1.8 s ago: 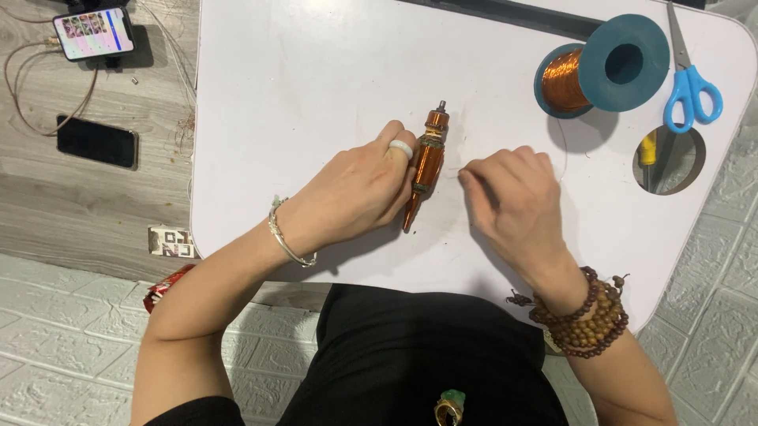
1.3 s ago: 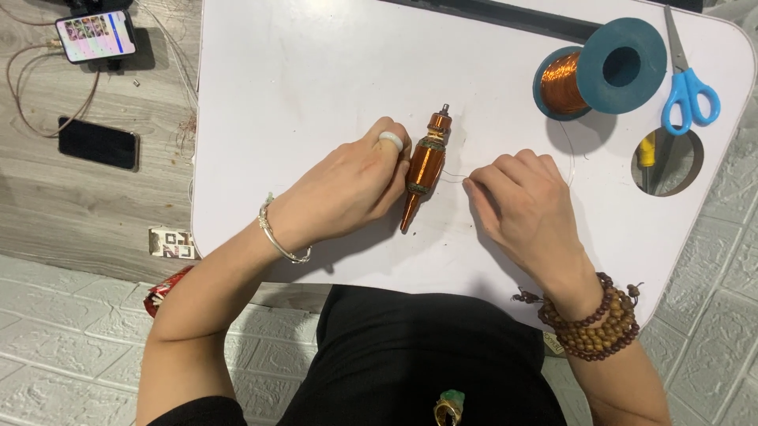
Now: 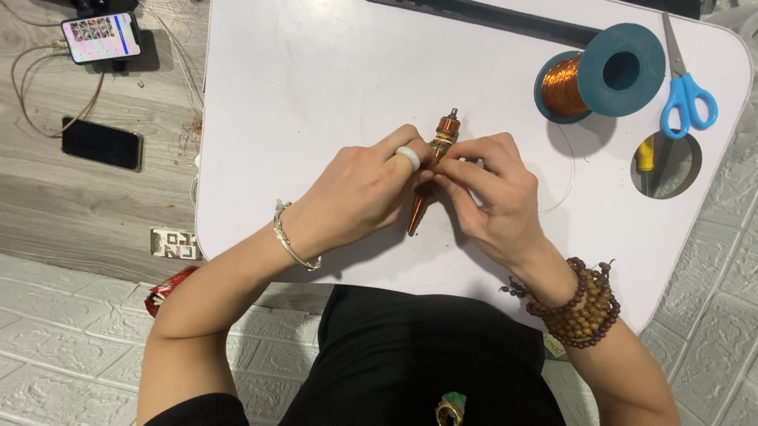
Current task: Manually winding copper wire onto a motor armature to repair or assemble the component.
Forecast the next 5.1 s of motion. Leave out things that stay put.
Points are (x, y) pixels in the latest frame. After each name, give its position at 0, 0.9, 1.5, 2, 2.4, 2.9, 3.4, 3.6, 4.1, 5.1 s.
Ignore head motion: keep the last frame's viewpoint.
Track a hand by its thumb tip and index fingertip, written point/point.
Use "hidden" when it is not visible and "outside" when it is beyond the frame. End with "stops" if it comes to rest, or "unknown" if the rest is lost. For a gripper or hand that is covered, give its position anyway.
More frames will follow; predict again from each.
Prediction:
copper-wound motor armature: (434, 169) (441, 168) (443, 166) (451, 170) (457, 165) (466, 158) (461, 142) (459, 152) (443, 160) (454, 183)
thin copper wire strand: (436, 173) (448, 174) (459, 174) (450, 170) (458, 170) (462, 168) (473, 179) (473, 184) (459, 185) (435, 204)
left hand: (423, 174)/(421, 166) (429, 165)/(426, 163) (448, 197)/(432, 140) (446, 185)/(434, 171) (451, 182)/(443, 162) (449, 178)/(452, 154) (438, 161)/(465, 127) (439, 175)/(463, 134) (451, 180)/(461, 136) (444, 213)/(453, 162)
right hand: (439, 168)/(435, 172) (454, 172)/(447, 170) (463, 172)/(458, 171) (456, 170)/(448, 165) (457, 174)/(458, 164) (470, 171)/(466, 165) (480, 184)/(478, 180) (478, 188)/(475, 188) (455, 200)/(452, 186) (442, 204)/(443, 199)

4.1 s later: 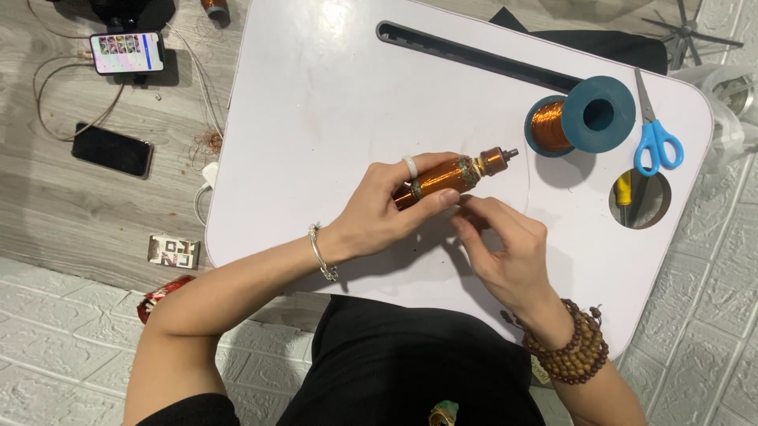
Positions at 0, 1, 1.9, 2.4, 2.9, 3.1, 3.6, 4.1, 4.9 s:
copper-wound motor armature: (445, 180) (453, 202) (450, 215) (447, 217) (459, 210) (459, 201) (456, 185) stops
thin copper wire strand: (458, 204) (436, 219) (466, 209) (456, 219) (494, 200) (471, 202) (475, 209) (464, 215) (469, 215)
left hand: (452, 197)/(462, 160) (443, 229)/(453, 183) (457, 234)/(462, 203) (454, 236)/(461, 206) (465, 231)/(472, 197) (463, 224)/(473, 187) (464, 206)/(474, 162) (453, 203)/(468, 163) (451, 197)/(468, 155)
right hand: (454, 216)/(452, 204) (443, 219)/(444, 215) (471, 216)/(467, 201) (458, 220)/(454, 216) (495, 200)/(494, 193) (468, 212)/(479, 193) (471, 214)/(482, 205) (466, 221)/(465, 219) (476, 228)/(479, 229)

